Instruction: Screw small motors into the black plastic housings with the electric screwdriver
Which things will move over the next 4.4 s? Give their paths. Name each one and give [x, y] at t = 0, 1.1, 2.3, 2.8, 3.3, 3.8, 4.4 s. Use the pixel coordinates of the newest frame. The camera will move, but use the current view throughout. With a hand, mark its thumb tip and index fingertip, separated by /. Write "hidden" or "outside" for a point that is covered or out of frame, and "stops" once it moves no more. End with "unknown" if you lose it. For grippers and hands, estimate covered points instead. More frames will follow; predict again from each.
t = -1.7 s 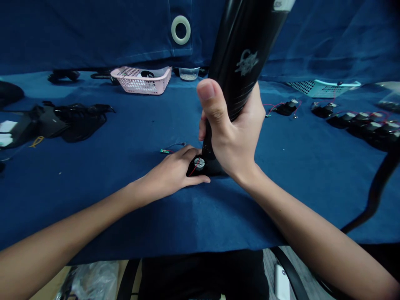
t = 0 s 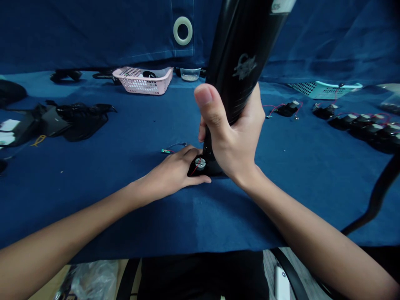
right hand: [198, 90]/[215, 97] [197, 87]/[216, 97] [200, 90]/[215, 101] [199, 98]/[211, 102] unknown

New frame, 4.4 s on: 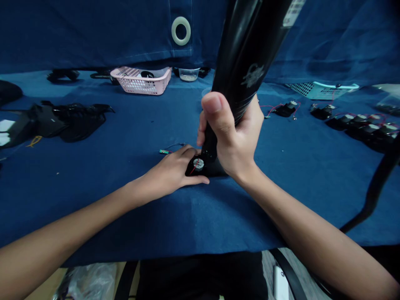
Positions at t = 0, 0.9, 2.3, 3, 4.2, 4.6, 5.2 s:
black electric screwdriver: [241, 71] [242, 72] [240, 70] [243, 69] [255, 54] [309, 95] [264, 141]
black plastic housing with motor: [208, 168] [208, 168] [208, 167] [214, 166] [215, 167] [216, 166] [197, 153]
left hand: [209, 181]/[204, 153] [209, 180]/[205, 154] [209, 180]/[206, 155] [210, 180]/[203, 159] [208, 180]/[206, 155] [203, 182]/[208, 155] [188, 159]/[194, 136]
right hand: [204, 97]/[203, 90] [201, 97]/[204, 90] [203, 108]/[183, 118] [204, 121]/[212, 88] [207, 140]/[211, 146] [269, 114]/[262, 126] [238, 143]/[246, 142]

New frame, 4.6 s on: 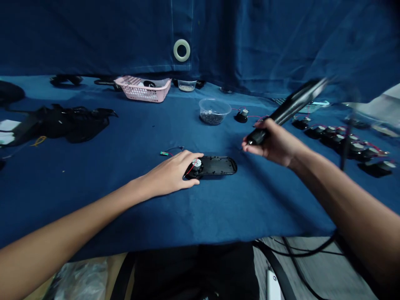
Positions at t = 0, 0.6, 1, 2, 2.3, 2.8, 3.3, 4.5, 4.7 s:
black electric screwdriver: [286, 110] [252, 146] [255, 144] stops
black plastic housing with motor: [211, 167] [195, 154] [195, 150] [184, 119] [147, 63] [218, 120] [216, 132] stops
left hand: [200, 181]/[205, 157] [188, 159]/[193, 140] [194, 163]/[188, 132] [178, 126]/[172, 104] [152, 65]/[132, 58] [207, 127]/[202, 111] [205, 139]/[201, 127] stops
right hand: [254, 124]/[249, 134] [229, 147]/[236, 147] [197, 163]/[197, 144] [204, 145]/[205, 126] [215, 141]/[211, 134] [219, 136]/[216, 119] [220, 145]/[211, 135] stops

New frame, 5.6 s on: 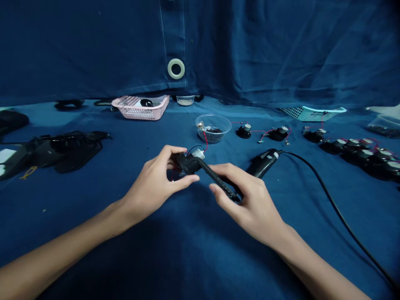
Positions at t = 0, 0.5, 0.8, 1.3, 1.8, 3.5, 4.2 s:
black electric screwdriver: [262, 165] [262, 165] [259, 169] [315, 138] [304, 125] hidden [224, 161]
black plastic housing with motor: [206, 170] [201, 205] [205, 205] [205, 202] [215, 202] [207, 205] [207, 206]
left hand: [199, 177]/[187, 153] [186, 245]/[191, 181] [202, 235]/[204, 175] [196, 220]/[197, 188] [207, 223]/[205, 190] [206, 221]/[203, 188] [207, 221]/[206, 189]
right hand: [214, 187]/[204, 172] [223, 208]/[215, 191] [248, 160]/[268, 158] [311, 125]/[306, 133] [371, 99]/[307, 83] unknown

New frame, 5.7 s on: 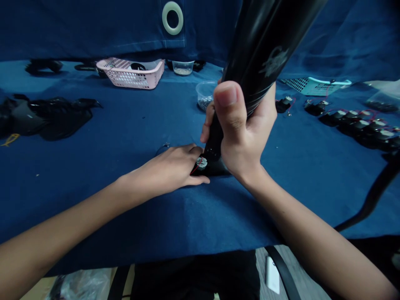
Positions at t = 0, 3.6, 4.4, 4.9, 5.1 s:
black electric screwdriver: [253, 71] [248, 124] [230, 139] [229, 141] [228, 142]
black plastic housing with motor: [210, 167] [217, 188] [216, 187] [214, 184] [212, 185]
left hand: [208, 181]/[206, 155] [187, 177]/[211, 163] [191, 179]/[213, 167] [192, 179]/[213, 165] [188, 177]/[211, 161]
right hand: [217, 88]/[220, 77] [243, 128]/[243, 137] [236, 137]/[248, 155] stops

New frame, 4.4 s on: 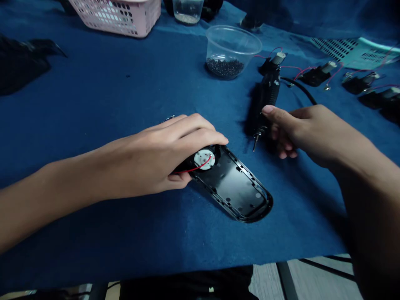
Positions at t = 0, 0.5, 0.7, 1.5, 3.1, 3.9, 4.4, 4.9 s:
black electric screwdriver: [267, 102] [262, 107] [260, 109] [260, 109] [259, 94] stops
black plastic housing with motor: [230, 182] [227, 177] [224, 177] [223, 177] [245, 186] [242, 179] [234, 169] [225, 160]
left hand: [192, 167]/[229, 150] [193, 167]/[227, 148] [187, 163]/[224, 141] [187, 163]/[226, 140] [183, 161]/[233, 137] [185, 159]/[236, 111] [198, 166]/[238, 110] [172, 148]/[235, 102]

